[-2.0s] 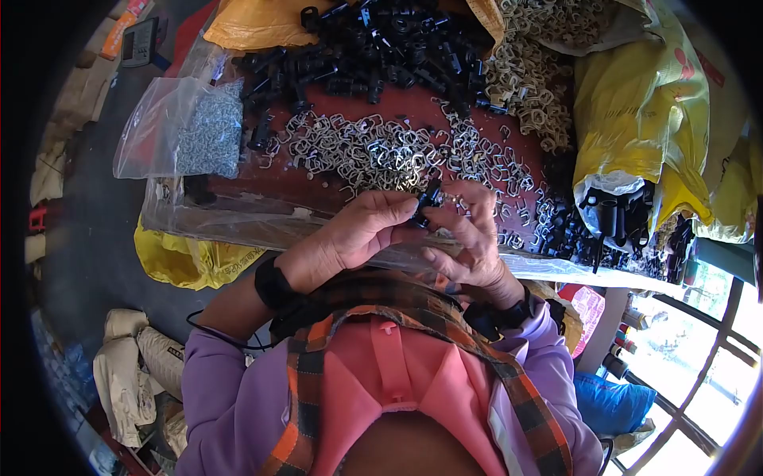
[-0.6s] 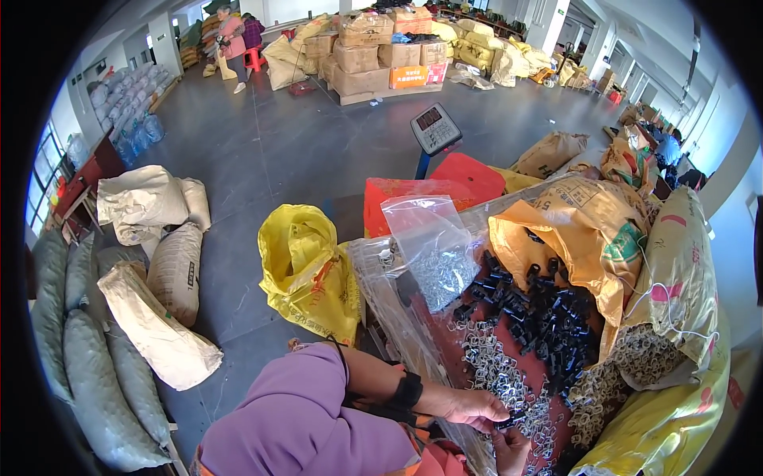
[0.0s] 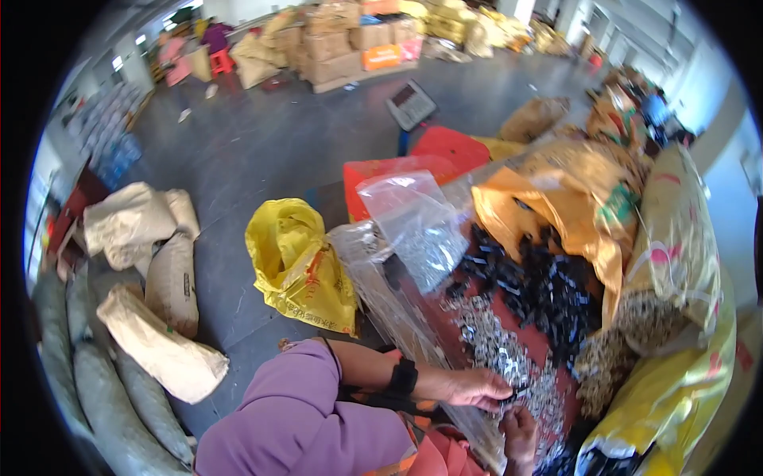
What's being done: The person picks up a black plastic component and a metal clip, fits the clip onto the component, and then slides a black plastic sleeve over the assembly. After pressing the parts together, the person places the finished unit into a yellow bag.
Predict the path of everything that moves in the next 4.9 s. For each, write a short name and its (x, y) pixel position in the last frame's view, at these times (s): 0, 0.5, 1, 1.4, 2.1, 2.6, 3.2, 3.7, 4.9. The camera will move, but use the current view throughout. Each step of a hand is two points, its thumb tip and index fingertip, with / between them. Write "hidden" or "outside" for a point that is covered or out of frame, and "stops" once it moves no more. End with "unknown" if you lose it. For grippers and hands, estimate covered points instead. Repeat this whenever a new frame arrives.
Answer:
silver metal clip: hidden (516, 396) (508, 404) (504, 405) (496, 395) (495, 392) hidden hidden hidden
beige clip: hidden hidden hidden hidden hidden hidden (526, 392) (509, 398) (500, 396)
left hand: (510, 390)/(511, 396) (509, 382)/(514, 387) (504, 388)/(510, 393) (501, 393)/(506, 399) (494, 385)/(499, 389) (493, 382)/(498, 384) (498, 388)/(501, 391) (497, 391)/(500, 395) (501, 384)/(498, 395)
right hand: (507, 412)/(505, 415) (517, 403)/(518, 406) (511, 407)/(516, 408) (502, 411)/(512, 409) (568, 425)/(576, 420) (570, 410)/(580, 407) (528, 401)/(523, 402) (519, 396)/(512, 398) (521, 444)/(534, 446)

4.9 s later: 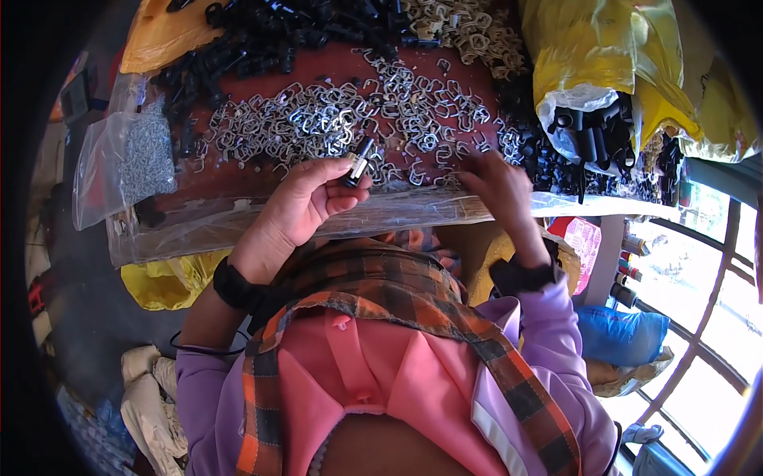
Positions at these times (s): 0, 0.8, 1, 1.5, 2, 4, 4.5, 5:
black plastic stem component: (360, 161) (428, 161) (412, 152) (373, 152) (329, 151) hidden hidden (327, 149)
beige clip: (358, 168) (431, 161) (416, 152) (376, 155) (332, 156) hidden hidden (325, 157)
left hand: (339, 157)/(358, 167) (423, 152)/(430, 162) (407, 146)/(414, 151) (360, 145)/(373, 149) (312, 151)/(330, 152) unknown
right hand: (464, 176)/(482, 166) (457, 118)/(473, 96) (409, 121)/(413, 95) (436, 80)/(439, 67) (420, 128)/(418, 96) (506, 119)/(511, 105) (488, 135)/(488, 128) (493, 135)/(495, 124)

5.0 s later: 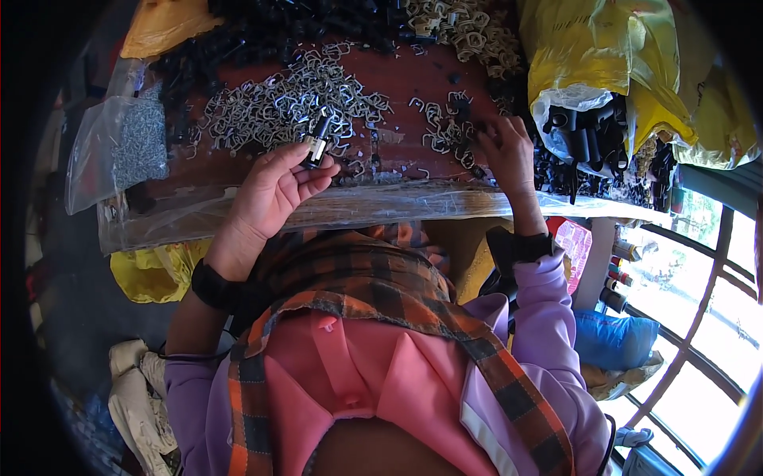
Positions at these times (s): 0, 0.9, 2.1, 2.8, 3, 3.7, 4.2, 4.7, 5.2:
black plastic stem component: (318, 139) (318, 142) (361, 153) (293, 150) (278, 151) (267, 156) (273, 157) stops
left hand: (294, 147)/(316, 148) (303, 145)/(318, 147) (350, 155)/(365, 148) (293, 129)/(303, 142) (272, 133)/(282, 147) (285, 165)/(269, 141) (291, 173)/(276, 143) stops
right hand: (485, 132)/(487, 122) (480, 125)/(481, 114) (371, 160)/(370, 136) (412, 95)/(409, 66) (509, 75)/(518, 63) (531, 71)/(541, 66) (530, 75)/(540, 69) (528, 74)/(539, 68) (525, 71)/(537, 65)

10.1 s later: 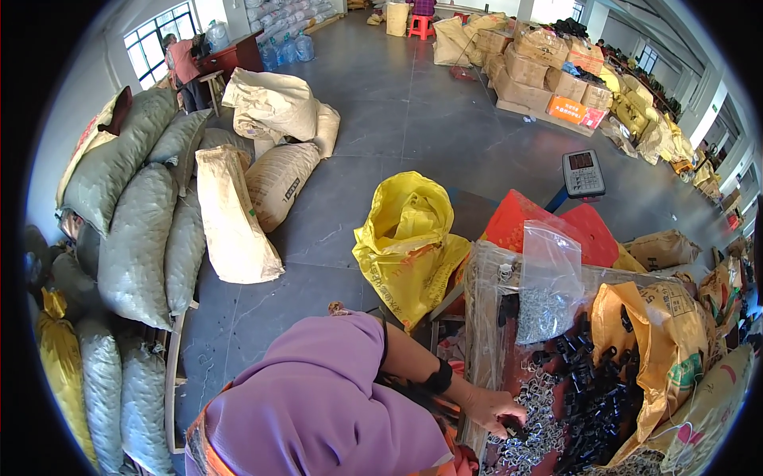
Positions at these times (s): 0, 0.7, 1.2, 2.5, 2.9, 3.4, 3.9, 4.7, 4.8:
black plastic stem component: (514, 426) (514, 426) (513, 427) (513, 428) (508, 418) outside outside outside hidden
beige clip: hidden hidden hidden hidden (506, 420) outside outside hidden hidden
left hand: (503, 439)/(518, 425) (503, 439)/(518, 425) (503, 440)/(519, 425) (501, 439)/(520, 427) (500, 430)/(512, 423) outside outside outside outside

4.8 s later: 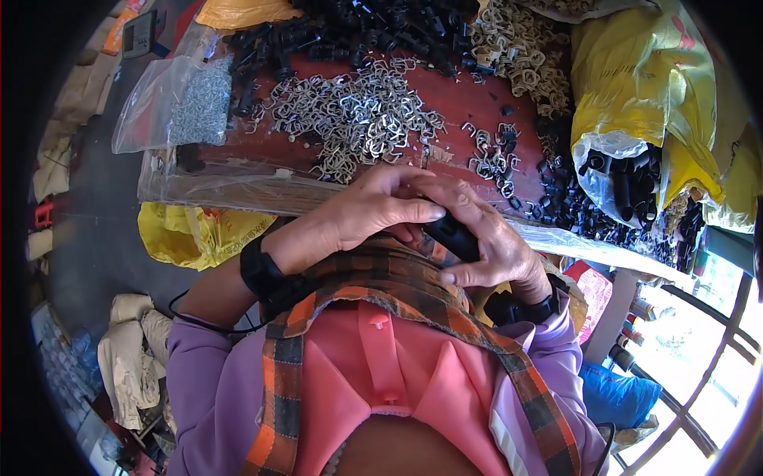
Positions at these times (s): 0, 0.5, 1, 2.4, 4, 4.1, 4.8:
black plastic sleeve: (452, 234) (516, 242) (555, 295) hidden hidden hidden hidden
small metal clip: hidden hidden hidden (447, 162) hidden hidden (458, 172)
left hand: (433, 206)/(440, 184) (420, 190)/(423, 164) (348, 60)/(342, 43) (439, 164)/(441, 158) (463, 171)/(464, 176) (463, 171)/(464, 177) (453, 161)/(453, 169)
right hand: (435, 270)/(427, 190) (519, 270)/(515, 214) (554, 291)/(558, 285) (447, 172)/(443, 167) (473, 192)/(474, 175) (473, 191)/(474, 175) (469, 181)/(470, 174)

